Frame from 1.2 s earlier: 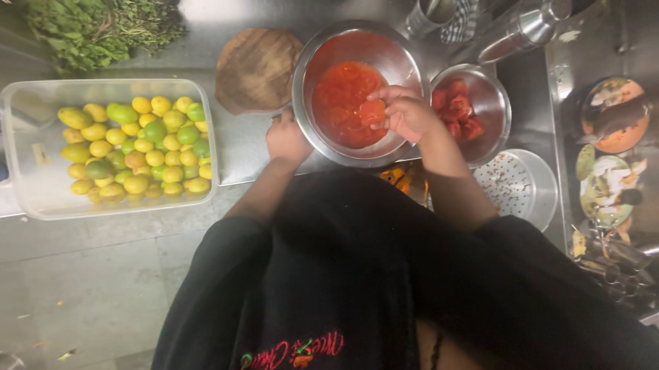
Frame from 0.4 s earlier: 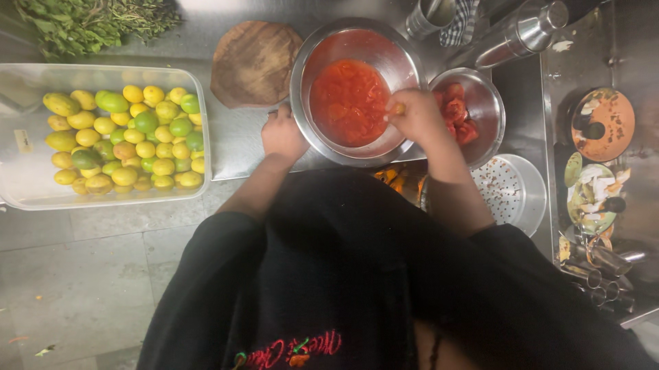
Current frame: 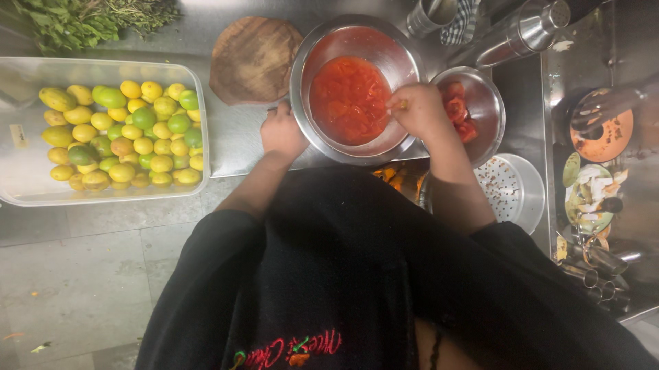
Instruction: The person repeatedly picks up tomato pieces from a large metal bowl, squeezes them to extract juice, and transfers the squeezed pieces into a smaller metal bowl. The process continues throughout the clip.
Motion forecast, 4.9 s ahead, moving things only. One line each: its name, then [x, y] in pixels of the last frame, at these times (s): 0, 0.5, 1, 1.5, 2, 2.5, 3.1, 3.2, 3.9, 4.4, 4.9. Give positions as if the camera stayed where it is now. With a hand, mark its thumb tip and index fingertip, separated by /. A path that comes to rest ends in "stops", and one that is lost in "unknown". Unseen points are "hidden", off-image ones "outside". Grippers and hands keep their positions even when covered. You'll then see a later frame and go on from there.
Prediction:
handful of pulpy tomato pieces: hidden hidden hidden hidden hidden [332, 128] [357, 112] [362, 109] [341, 119] [326, 127] [342, 129]
right hand: [391, 109]/[389, 104] [395, 110]/[392, 104] [386, 118]/[384, 111] [456, 110]/[456, 97] [340, 117]/[347, 67] [337, 141]/[324, 121] [364, 127]/[345, 91] [371, 122]/[358, 84] [340, 103]/[351, 62] [327, 136]/[319, 122] [341, 139]/[336, 129]

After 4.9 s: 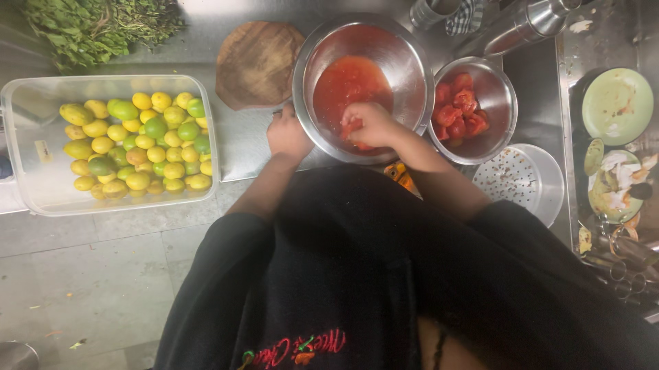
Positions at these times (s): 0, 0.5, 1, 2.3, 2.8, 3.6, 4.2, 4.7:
handful of pulpy tomato pieces: [352, 126] [368, 108] [387, 106] [344, 110] [362, 116] [337, 89] [345, 114] [367, 104]
left hand: [318, 124]/[304, 112] [325, 115]/[307, 98] [333, 115]/[316, 102] [325, 116]/[308, 101] [310, 104]/[309, 103] [331, 99]/[326, 97] [326, 92]/[319, 97] [320, 95]/[318, 75]
right hand: [352, 136]/[346, 127] [374, 115]/[367, 107] [385, 112]/[386, 99] [350, 131]/[340, 109] [368, 84]/[387, 51] [332, 99]/[329, 87] [344, 119]/[339, 115] [354, 122]/[347, 118]

